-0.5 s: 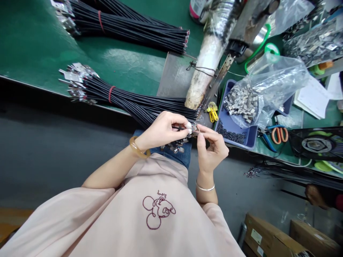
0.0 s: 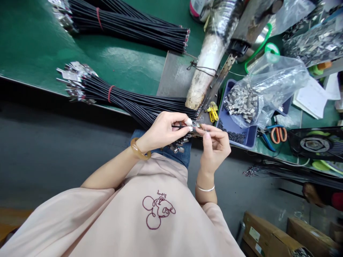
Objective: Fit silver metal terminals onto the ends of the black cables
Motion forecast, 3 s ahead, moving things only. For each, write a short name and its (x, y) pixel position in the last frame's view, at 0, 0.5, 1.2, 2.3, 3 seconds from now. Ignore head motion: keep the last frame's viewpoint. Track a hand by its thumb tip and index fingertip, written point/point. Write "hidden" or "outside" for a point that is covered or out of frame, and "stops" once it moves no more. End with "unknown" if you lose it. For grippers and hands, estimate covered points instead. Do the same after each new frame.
right hand: (205, 133)/(205, 136) (205, 131)/(205, 134) (198, 132)/(197, 135) (201, 129)/(201, 129) (198, 126)/(198, 130)

